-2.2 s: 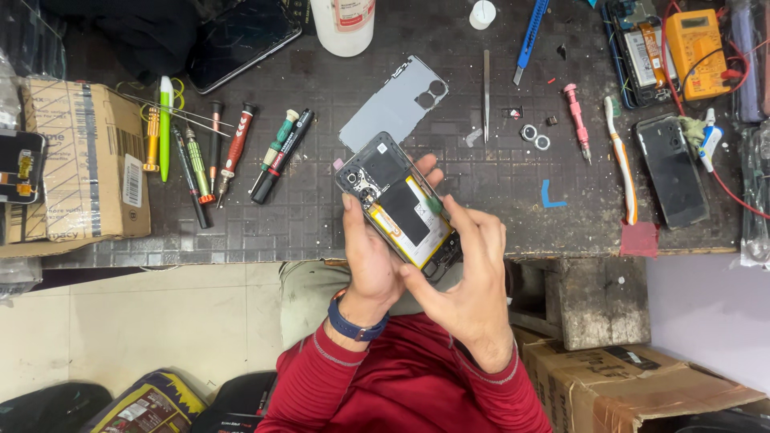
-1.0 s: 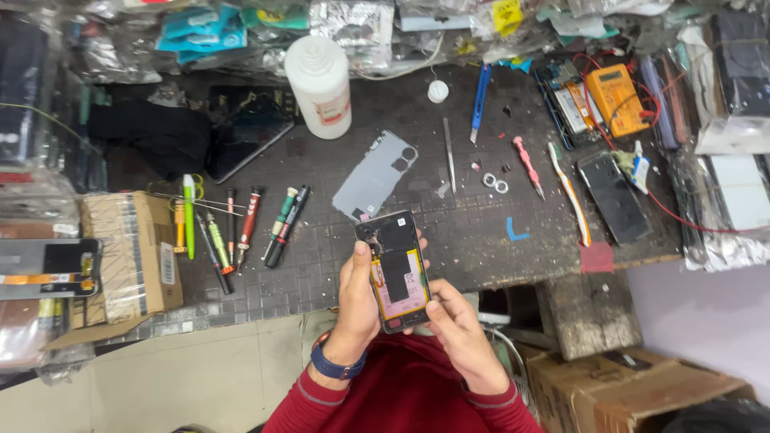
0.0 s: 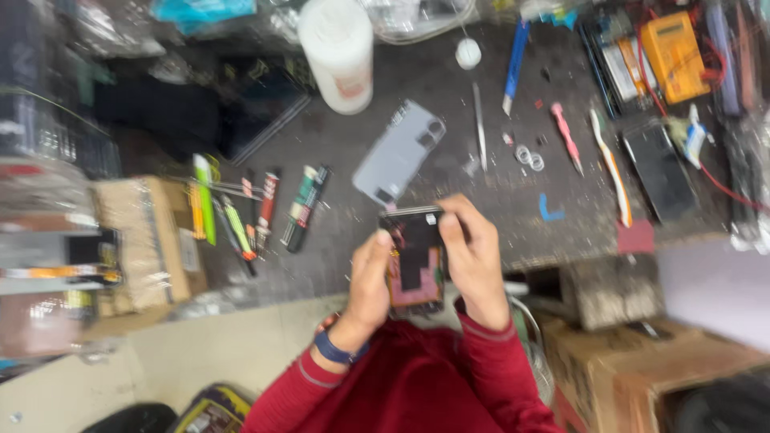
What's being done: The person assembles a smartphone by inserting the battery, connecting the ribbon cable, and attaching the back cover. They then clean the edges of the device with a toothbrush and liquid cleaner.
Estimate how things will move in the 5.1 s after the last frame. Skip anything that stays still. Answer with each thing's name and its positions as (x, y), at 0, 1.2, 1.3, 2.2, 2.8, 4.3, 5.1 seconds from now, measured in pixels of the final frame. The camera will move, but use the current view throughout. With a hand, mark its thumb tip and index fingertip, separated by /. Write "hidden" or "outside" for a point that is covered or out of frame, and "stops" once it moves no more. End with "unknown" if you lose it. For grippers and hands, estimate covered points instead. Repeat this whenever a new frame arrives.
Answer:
smartphone with open back: (413, 261) (437, 255) (439, 252) (450, 226) (416, 227) (431, 225) (450, 231)
left hand: (381, 234)/(414, 232) (418, 243)/(432, 230) (420, 245)/(434, 230) (436, 232)/(437, 211) (410, 237)/(410, 221) (414, 237)/(410, 216) (435, 250)/(427, 218)
right hand: (443, 215)/(431, 215) (432, 224)/(439, 221) (438, 223)/(441, 221) (453, 218)/(463, 207) (420, 233)/(428, 220) (439, 223)/(454, 202) (470, 237)/(471, 218)

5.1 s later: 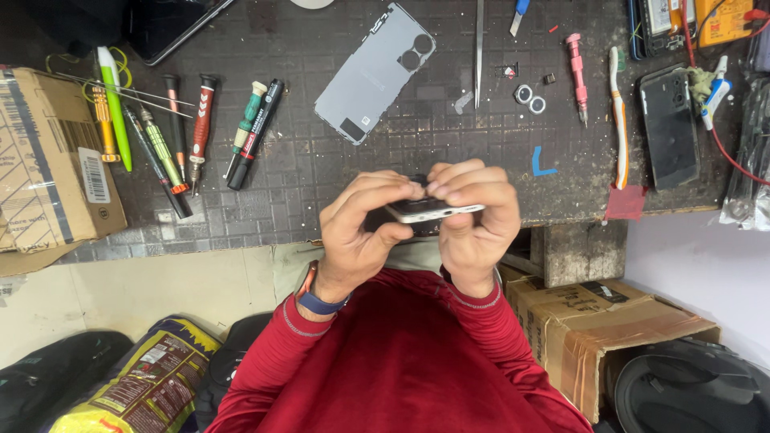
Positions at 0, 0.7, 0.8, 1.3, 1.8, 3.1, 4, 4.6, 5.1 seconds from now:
smartphone with open back: (431, 210) (427, 192) (429, 191) (398, 190) (388, 195) (392, 197) (391, 197) (391, 191) (378, 205)
left hand: (413, 229)/(407, 192) (418, 195)/(411, 183) (421, 196)/(413, 184) (368, 199)/(367, 177) (374, 199)/(369, 186) (349, 203)/(341, 195) (348, 205)/(342, 181) (343, 201)/(339, 185) (318, 185)/(326, 168)
right hand: (453, 221)/(455, 197) (438, 185)/(445, 177) (440, 183)/(445, 177) (436, 189)/(439, 179) (391, 199)/(408, 188) (439, 200)/(443, 186) (439, 199)/(443, 190) (436, 195)/(452, 172) (405, 245)/(432, 177)

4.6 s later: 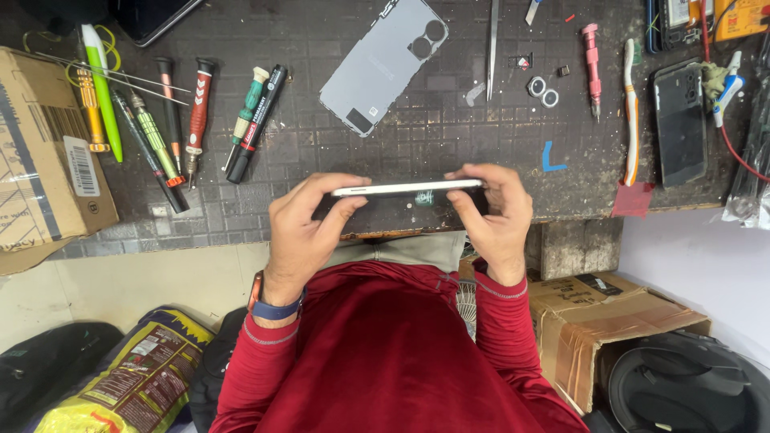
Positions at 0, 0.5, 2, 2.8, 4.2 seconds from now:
smartphone with open back: (407, 188) (394, 203) (366, 223) (399, 186) (479, 229)
left hand: (357, 198)/(353, 181) (332, 182)/(339, 163) (386, 267)/(342, 174) (371, 198)/(374, 159) (430, 254)/(447, 217)
right hand: (452, 191)/(469, 168) (419, 244)/(453, 175) (404, 232)/(401, 225) (445, 215)/(437, 197) (449, 228)/(467, 203)

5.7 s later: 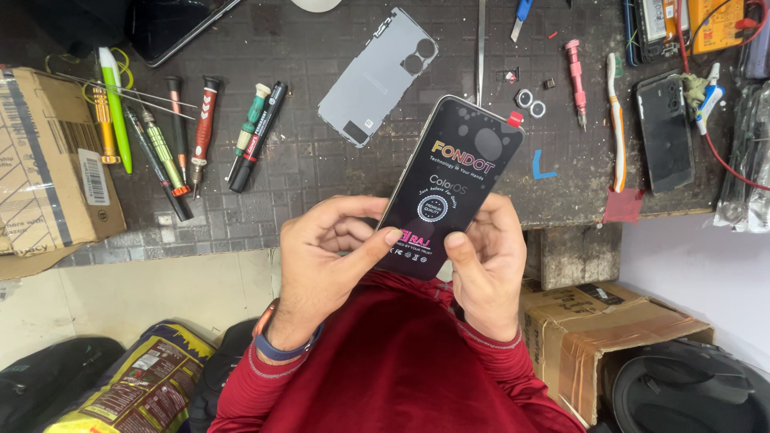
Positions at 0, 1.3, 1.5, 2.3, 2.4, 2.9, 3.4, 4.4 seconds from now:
smartphone with open back: (448, 189) (423, 199) (429, 204) (428, 211) (426, 211) (423, 213) (420, 214) (391, 205)
left hand: (393, 234)/(387, 205) (398, 184)/(412, 183) (396, 192)/(418, 190) (395, 191)/(426, 180) (394, 191)/(425, 180) (388, 185)/(426, 184) (380, 185)/(427, 190) (413, 195)/(380, 145)
right hand: (453, 234)/(463, 199) (442, 219)/(447, 218) (450, 213)/(459, 208) (446, 218)/(459, 216) (444, 218)/(457, 216) (442, 219)/(451, 218) (440, 223)/(447, 223) (375, 225)/(411, 212)

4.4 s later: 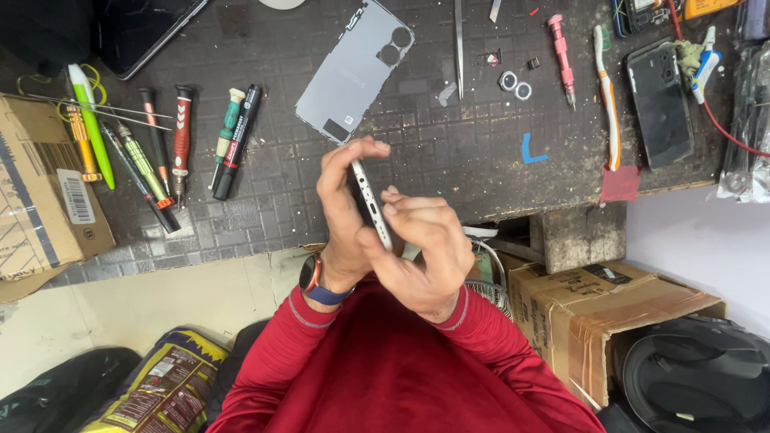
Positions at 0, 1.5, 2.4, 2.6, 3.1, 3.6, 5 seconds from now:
smartphone with open back: (372, 206) (420, 219) (394, 192) (401, 199) (386, 199) (385, 146) (372, 131)
left hand: (397, 192)/(355, 146) (442, 231)/(436, 172) (388, 203)/(402, 170) (400, 207)/(411, 176) (384, 205)/(386, 176) (380, 196)/(364, 175) (396, 210)/(389, 186)
right hand: (357, 227)/(392, 212) (444, 252)/(448, 197) (432, 243)/(438, 211) (474, 235)/(446, 221) (424, 230)/(425, 217) (424, 171)/(423, 158) (606, 129)/(647, 101)

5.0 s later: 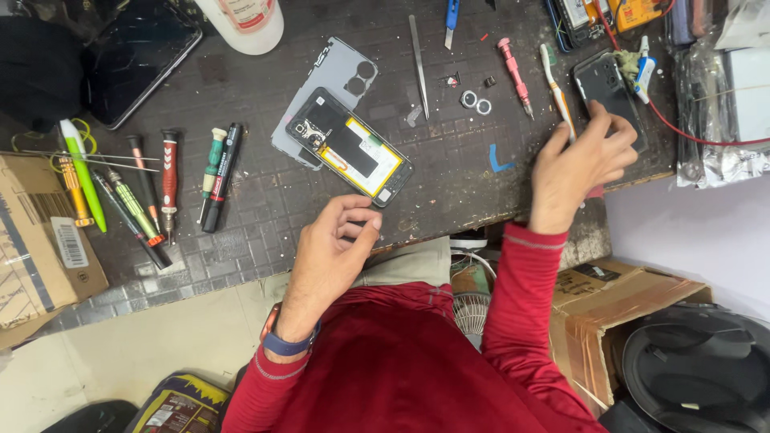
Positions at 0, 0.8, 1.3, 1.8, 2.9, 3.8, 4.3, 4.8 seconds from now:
orange and white toothbrush: (561, 101) (350, 208) (270, 222) (287, 237) (321, 251) (316, 250) (277, 246) (260, 242)
white bottle of board cleaner: (243, 22) (243, 22) (228, 13) hidden (315, 96) (318, 91) (278, 71) (242, 54)
left hand: (376, 223)/(369, 202) (377, 219)/(384, 192) (284, 221)/(307, 216) (302, 232)/(331, 211) (327, 230)/(352, 210) (327, 229)/(349, 209) (296, 233)/(317, 214) (271, 232)/(296, 219)
right hand: (563, 131)/(595, 103) (404, 223)/(407, 208) (215, 24)/outside unknown

